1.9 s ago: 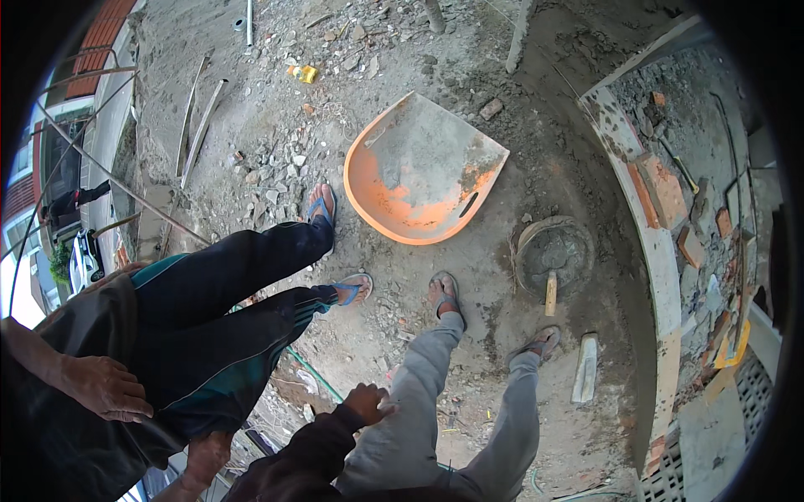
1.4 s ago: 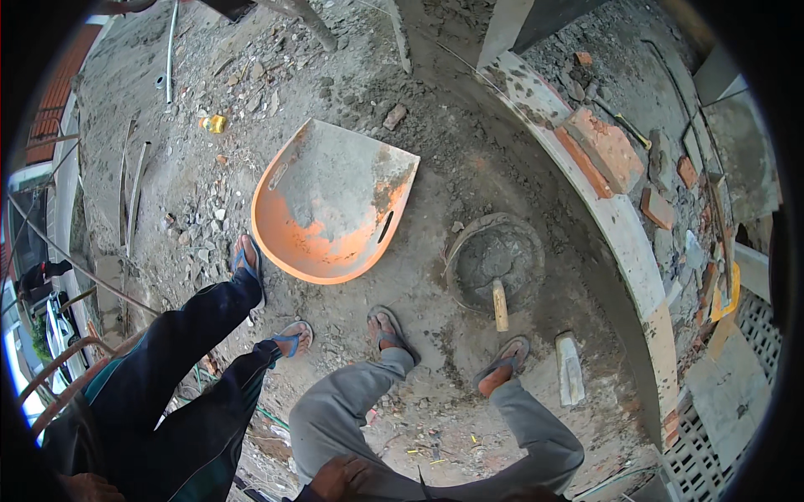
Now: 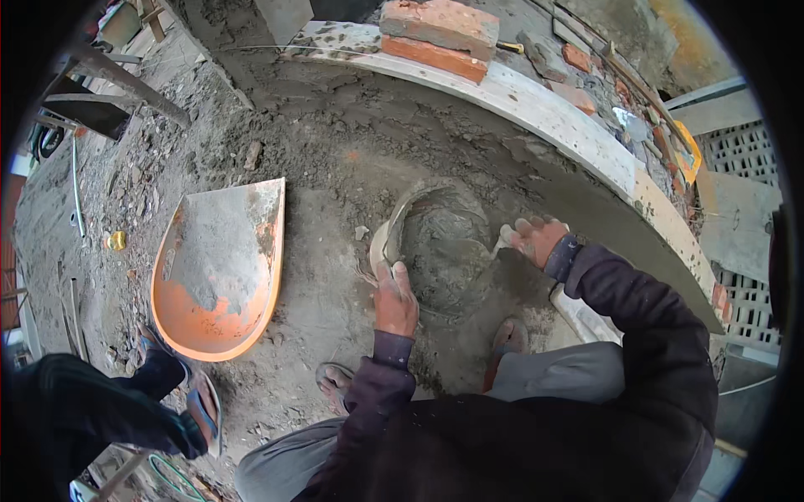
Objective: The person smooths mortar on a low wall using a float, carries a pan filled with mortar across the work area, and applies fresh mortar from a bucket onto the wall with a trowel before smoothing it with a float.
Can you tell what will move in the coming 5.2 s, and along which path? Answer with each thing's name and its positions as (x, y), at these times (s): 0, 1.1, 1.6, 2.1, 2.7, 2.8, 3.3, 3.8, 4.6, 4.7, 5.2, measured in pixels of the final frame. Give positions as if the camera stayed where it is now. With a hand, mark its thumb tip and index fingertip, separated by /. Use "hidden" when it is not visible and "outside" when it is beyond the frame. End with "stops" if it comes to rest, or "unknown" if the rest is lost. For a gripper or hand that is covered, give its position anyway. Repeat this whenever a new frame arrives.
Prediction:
round mortar bucket: (437, 251) (405, 300) (436, 271) (406, 289) (398, 301) (401, 299) (429, 274) (404, 293) (393, 294) (394, 294) (403, 292)
wooden-handled trowel: (490, 255) (468, 205) (470, 277) (453, 294) (495, 173) (511, 175) (448, 271) (460, 288) (528, 166) (543, 173) (458, 175)
left hand: (401, 265)/(392, 260) (348, 346)/(335, 346) (406, 237)/(394, 256) (344, 316)/(337, 312) (332, 340)/(330, 333) (332, 336)/(330, 329) (401, 251)/(387, 261) (346, 320)/(337, 318) (328, 328)/(322, 323) (327, 327)/(323, 322) (338, 326)/(327, 326)
right hand: (516, 251)/(508, 240) (489, 227)/(487, 204) (495, 272)/(481, 262) (477, 300)/(469, 285) (494, 187)/(495, 187) (510, 192)/(510, 191) (478, 257)/(467, 252) (485, 298)/(473, 276) (527, 183)/(524, 180) (544, 190)/(538, 186) (465, 193)/(464, 180)

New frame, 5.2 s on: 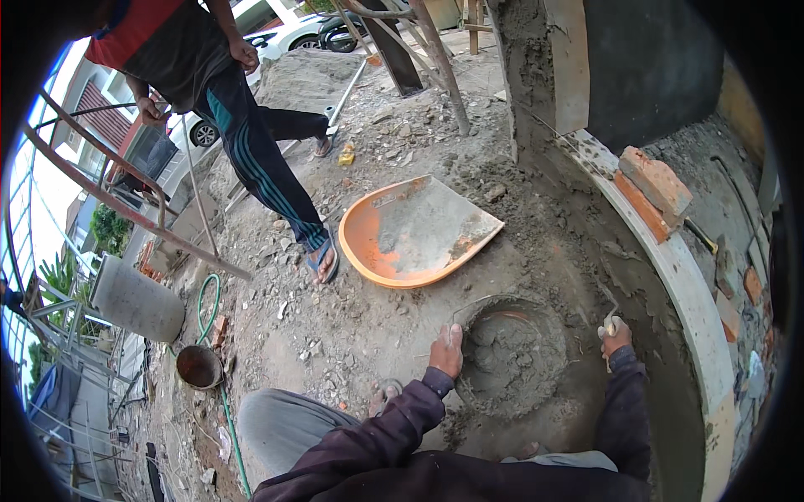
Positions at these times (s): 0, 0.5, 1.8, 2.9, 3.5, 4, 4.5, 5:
wooden-handled trowel: (609, 315) (659, 373) (657, 329) (570, 383) (679, 409) (651, 342) (680, 403) (643, 376)
left hand: (456, 326)/(446, 327) (471, 316)/(466, 319) (453, 321)/(453, 322) (487, 313)/(483, 321) (472, 301)/(466, 301) (475, 304)/(471, 315) (472, 297)/(465, 310) (471, 299)/(467, 307)
right hand: (604, 332)/(611, 323) (643, 400)/(652, 383) (648, 343)/(647, 336) (571, 414)/(581, 396) (671, 424)/(676, 411) (637, 365)/(648, 357) (666, 419)/(672, 411) (629, 393)/(642, 386)

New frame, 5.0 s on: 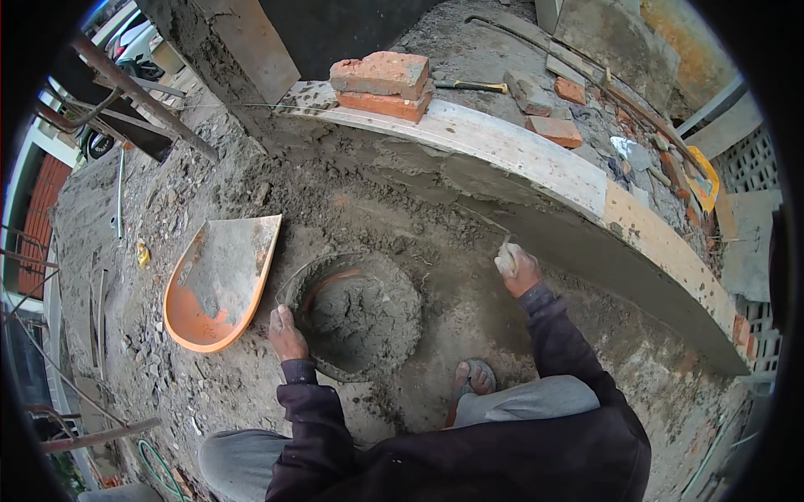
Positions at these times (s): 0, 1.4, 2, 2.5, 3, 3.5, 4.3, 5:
round mortar bucket: (356, 315) (352, 313) (379, 300) (357, 313) (359, 311) (354, 312) (349, 315) (346, 318)
wooden-handled trowel: (504, 238) (564, 255) (419, 327) (514, 224) (475, 228) (533, 219) (444, 202) (579, 246)
left hand: (282, 307)/(289, 314) (285, 298)/(283, 300) (339, 279)/(336, 290) (290, 304)/(297, 319) (292, 300)/(298, 312) (283, 299)/(292, 309) (276, 306)/(281, 309) (277, 305)/(285, 317)
right hand: (502, 262)/(510, 246) (556, 271)/(563, 256) (442, 335)/(431, 321) (511, 244)/(513, 239) (477, 250)/(484, 243) (529, 238)/(533, 229) (453, 217)/(452, 205) (589, 268)/(593, 261)

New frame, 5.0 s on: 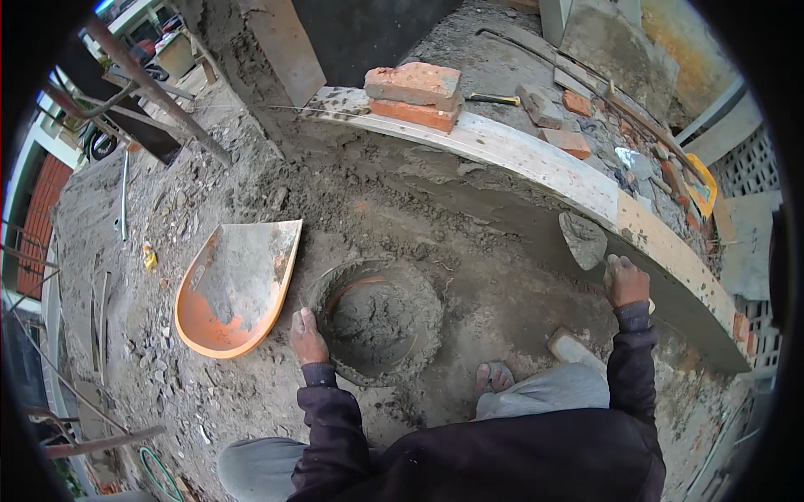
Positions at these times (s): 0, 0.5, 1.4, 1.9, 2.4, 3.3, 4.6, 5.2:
round mortar bucket: (376, 323) (367, 323) (386, 316) (399, 314) (369, 321) (362, 336) (383, 315) (355, 316)
wooden-handled trowel: (594, 251) (381, 238) (420, 317) (409, 334) (410, 250) (416, 228) (422, 330) (387, 207)
left hand: (306, 309)/(312, 321) (307, 308)/(317, 319) (335, 299)/(338, 305) (335, 294)/(337, 307) (307, 309)/(317, 319) (301, 359)/(313, 361) (363, 298)/(356, 298) (300, 327)/(313, 339)
right hand: (604, 271)/(608, 265) (399, 232)/(403, 228) (435, 322)/(435, 314) (434, 345)/(421, 331) (419, 275)/(427, 254) (416, 246)/(424, 232) (445, 340)/(428, 331) (398, 227)/(400, 217)

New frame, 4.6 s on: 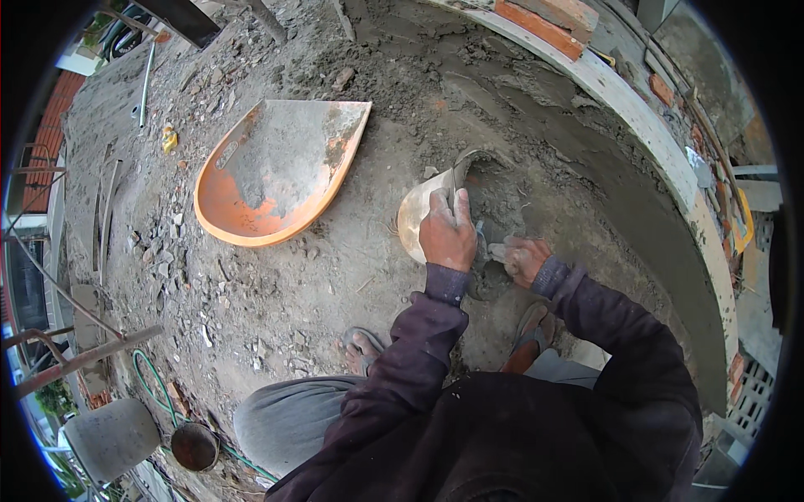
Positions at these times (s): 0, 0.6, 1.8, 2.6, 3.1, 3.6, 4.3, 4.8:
round mortar bucket: (477, 220) (443, 214) (455, 213) (448, 213) (452, 219) (450, 213) (436, 216) (496, 225)
wooden-handled trowel: (492, 248) (485, 110) (516, 115) (620, 151) (488, 139) (558, 164) (588, 139) (522, 207)
left hand: (461, 195)/(447, 194) (373, 215)/(382, 233) (376, 189)/(378, 205) (373, 185)/(377, 197) (378, 179)/(379, 192) (378, 180)/(378, 195) (357, 191)/(361, 199) (475, 179)/(460, 186)
right hand: (515, 265)/(499, 251) (494, 133)/(496, 124) (527, 138)/(531, 139) (633, 178)/(630, 178) (536, 140)/(521, 146) (565, 189)/(568, 184) (577, 158)/(589, 155) (537, 198)/(534, 198)

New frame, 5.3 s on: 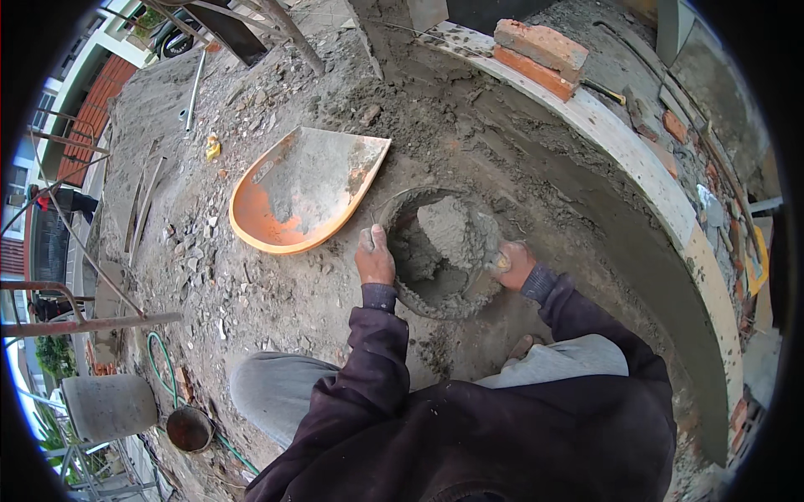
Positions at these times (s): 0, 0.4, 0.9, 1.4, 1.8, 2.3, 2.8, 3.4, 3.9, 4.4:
round mortar bucket: (440, 254) (429, 254) (428, 252) (448, 251) (449, 261) (402, 243) (384, 235) stops
wooden-handled trowel: (475, 246) (466, 117) (526, 115) (520, 222) (494, 286) (461, 191) (445, 154) (545, 149) (471, 141) (533, 152)
left hand: (377, 227)/(379, 237) (355, 239)/(362, 245) (358, 230)/(366, 238) (395, 216)/(395, 227) (456, 224)/(447, 223) (349, 227)/(357, 235) (333, 212)/(339, 222) (323, 207)/(330, 218) (324, 208)/(326, 219) (326, 201)/(328, 215)
right hand: (491, 270)/(492, 252) (471, 143)/(474, 144) (522, 123)/(524, 127) (553, 232)/(554, 225) (493, 292)/(490, 283) (464, 220)/(478, 204) (447, 181)/(454, 176) (541, 160)/(540, 161) (466, 148)/(470, 153) (529, 164)/(534, 170)

